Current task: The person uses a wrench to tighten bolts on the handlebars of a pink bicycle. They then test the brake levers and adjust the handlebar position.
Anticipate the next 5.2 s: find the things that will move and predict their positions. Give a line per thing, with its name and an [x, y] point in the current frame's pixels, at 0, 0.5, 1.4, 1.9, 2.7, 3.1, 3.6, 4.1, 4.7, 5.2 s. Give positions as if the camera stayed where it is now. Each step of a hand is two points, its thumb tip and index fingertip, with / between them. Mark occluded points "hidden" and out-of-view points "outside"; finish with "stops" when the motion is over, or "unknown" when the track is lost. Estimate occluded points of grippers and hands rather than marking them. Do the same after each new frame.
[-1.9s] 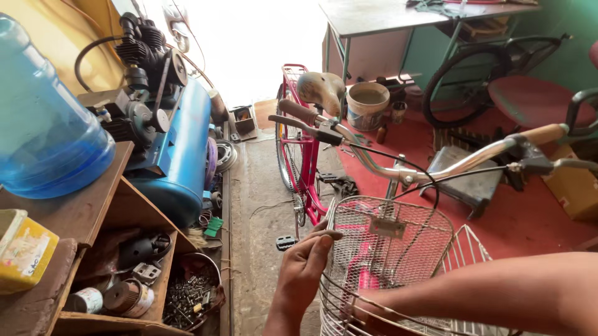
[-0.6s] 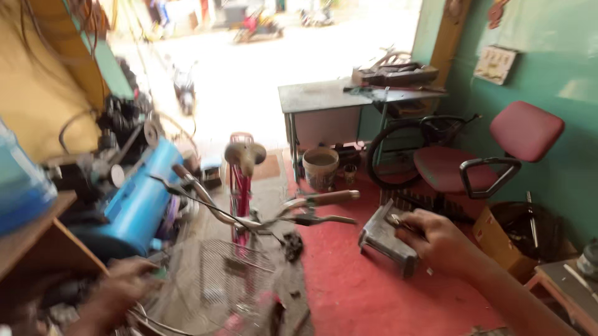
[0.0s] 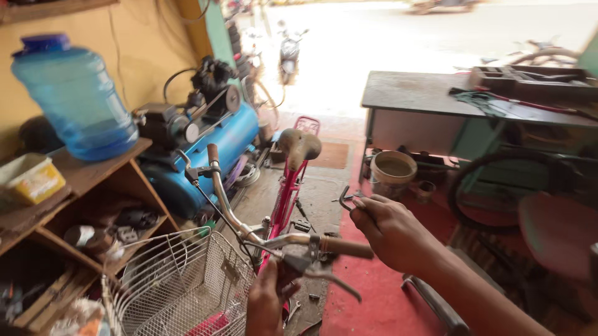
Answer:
pink bicycle with wire basket: [266, 238] [261, 235] [246, 263] [241, 269] [238, 246] [237, 242] [234, 242] [237, 246] [235, 254] [234, 255]
metal hex wrench: [348, 201] [262, 184] [213, 273] [209, 299] [232, 311] [217, 308] [211, 298] [215, 328] [200, 315] [197, 318]
left hand: [272, 266]/[287, 267] [255, 268]/[270, 271] [262, 300]/[245, 307] [272, 298]/[248, 335] [280, 272]/[252, 305] [279, 272]/[251, 302] [274, 273]/[247, 303] [272, 277]/[247, 308] [262, 284]/[230, 316] [263, 286]/[225, 316]
right hand: [352, 214]/[361, 220] [266, 196]/[269, 196] [230, 276]/[224, 283] [224, 294]/[214, 305] [239, 300]/[230, 306] [222, 309]/[225, 319] [235, 292]/[225, 301] [228, 323]/[221, 326] [214, 313]/[209, 324] [214, 317]/[206, 328]

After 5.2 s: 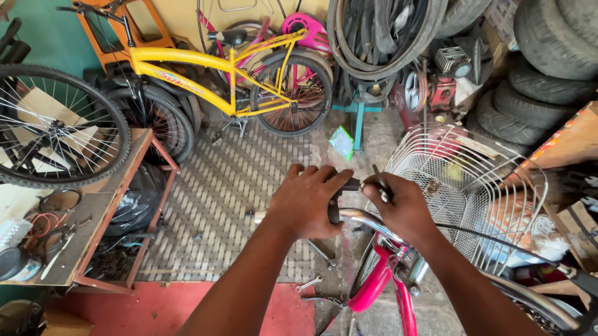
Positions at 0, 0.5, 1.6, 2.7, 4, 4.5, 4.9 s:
pink bicycle with wire basket: [392, 254] [392, 251] [390, 253] [406, 266] [394, 248] [390, 248] [386, 252]
metal hex wrench: [381, 184] [381, 184] [385, 184] [416, 196] [425, 213] [413, 211] [399, 214]
left hand: [337, 231]/[349, 173] [339, 230]/[358, 177] [337, 229]/[344, 171] [366, 230]/[372, 231] [382, 189]/[382, 187] [385, 191]/[387, 186] [383, 195]/[386, 190]
right hand: [367, 189]/[370, 184] [366, 189]/[369, 186] [364, 189]/[366, 187] [417, 199]/[381, 196] [442, 232]/[437, 218] [433, 248]/[428, 221] [404, 263]/[412, 217]

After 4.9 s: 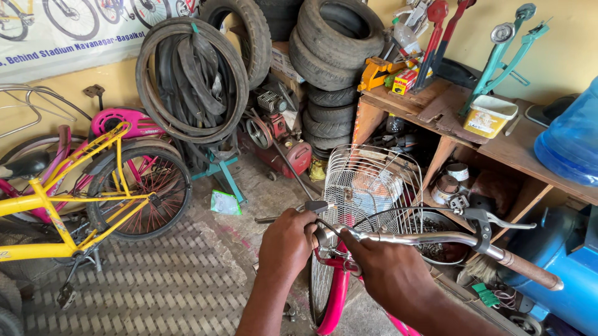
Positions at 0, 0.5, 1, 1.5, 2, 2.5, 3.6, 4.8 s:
pink bicycle with wire basket: [344, 264] [343, 261] [345, 249] [346, 272] [354, 251] [354, 253] [342, 268] [346, 253]
metal hex wrench: [334, 231] [336, 225] [295, 196] [299, 247] [340, 205] [323, 241] [331, 236] [298, 193]
left hand: [314, 226]/[312, 221] [319, 256]/[302, 246] [321, 252]/[294, 246] [281, 271]/[257, 248] [295, 261]/[269, 245] [320, 248]/[288, 196] [316, 257]/[285, 199] [306, 261]/[234, 226]
right hand: [361, 261]/[343, 228] [367, 238]/[342, 222] [296, 188]/[271, 181] [308, 257]/[293, 255] [354, 208]/[343, 208] [338, 229]/[327, 220] [363, 273]/[346, 262] [297, 178]/[296, 173]

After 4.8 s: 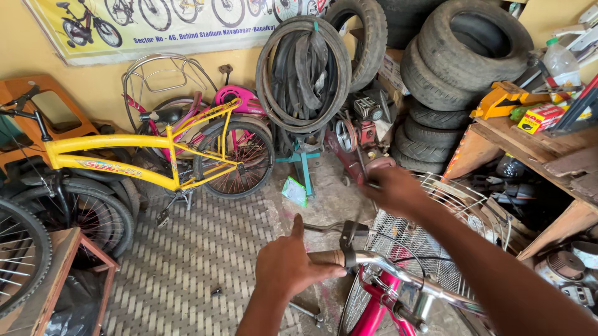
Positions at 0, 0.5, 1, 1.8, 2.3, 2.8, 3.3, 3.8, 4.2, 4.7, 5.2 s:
pink bicycle with wire basket: [388, 289] [417, 289] [403, 314] [385, 300] [409, 309] [403, 299] [396, 298] [398, 296] [396, 298] [404, 303] [406, 297]
metal hex wrench: [360, 207] [327, 268] [324, 254] [545, 254] [550, 247] outside [535, 259] [514, 255] [543, 274] [523, 236] [501, 294]
left hand: [342, 278]/[288, 216] [322, 269]/[295, 217] [339, 268]/[308, 206] outside/[262, 307] [407, 325]/[372, 277] [505, 274]/[475, 258] [520, 277]/[492, 257] [513, 274]/[489, 253] [521, 283]/[489, 264] [540, 299]/[512, 278] [525, 304]/[499, 271]
right hand: [363, 193]/[365, 187] [323, 284]/[330, 271] [328, 263]/[328, 249] [546, 265]/[540, 239] [549, 251]/[542, 235] outside [531, 266]/[521, 250] [513, 262]/[505, 253] [593, 300]/[584, 295] [503, 201]/[503, 185] [569, 300]/[560, 275]

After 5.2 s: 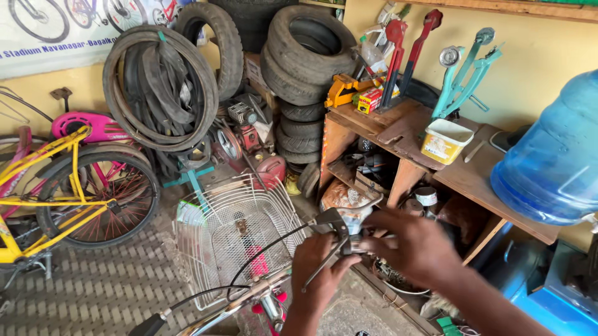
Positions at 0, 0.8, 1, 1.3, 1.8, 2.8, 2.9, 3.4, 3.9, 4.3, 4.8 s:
pink bicycle with wire basket: [266, 294] [266, 295] [258, 296] [263, 294] [250, 295] [261, 293] [268, 289] [268, 289] [304, 310] [277, 307] [257, 301]
metal hex wrench: [323, 263] [393, 243] [393, 244] [394, 244] [397, 244] [399, 245] [399, 245] [400, 247] [434, 246] [411, 237] [407, 233]
left hand: [355, 261]/[335, 240] [326, 249]/[324, 195] [329, 258]/[322, 202] [338, 257]/[329, 199] [341, 262]/[329, 200] [349, 264]/[338, 204] [350, 260]/[342, 198] [356, 263]/[344, 205] [360, 270]/[339, 213] [407, 285]/[396, 234] [347, 262]/[328, 195]
right hand: [364, 250]/[358, 231] [388, 250]/[383, 228] [388, 250]/[383, 231] [385, 251]/[381, 232] [387, 253]/[383, 234] [389, 253]/[383, 234] [390, 252]/[384, 234] [392, 256]/[385, 234] [438, 246]/[426, 233] [402, 243]/[397, 228] [395, 238]/[392, 223]

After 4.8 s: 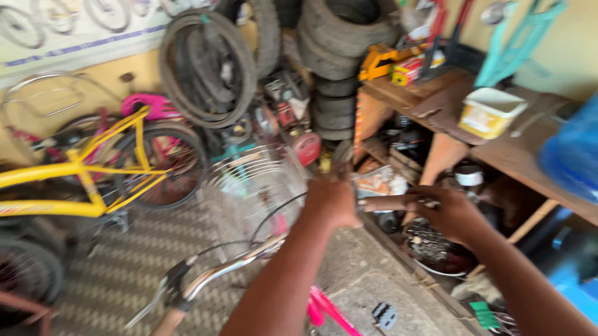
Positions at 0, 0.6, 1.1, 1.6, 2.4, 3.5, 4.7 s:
pink bicycle with wire basket: [271, 252] [272, 251] [270, 249] [281, 250] [282, 245] [279, 247] [278, 249]
metal hex wrench: [422, 203] [426, 207] [426, 206] [327, 214] [382, 177] [354, 183] [320, 232]
left hand: [355, 225]/[341, 161] [358, 228]/[352, 173] [361, 228]/[352, 156] [349, 244]/[323, 220] [363, 212]/[336, 216] [367, 219]/[338, 219] [221, 317]/[199, 293]
right hand: [408, 206]/[408, 192] [408, 211]/[406, 201] [409, 212]/[407, 197] [329, 225]/[317, 206] [408, 163]/[402, 160] [337, 171]/[350, 170] [313, 224]/[315, 234]

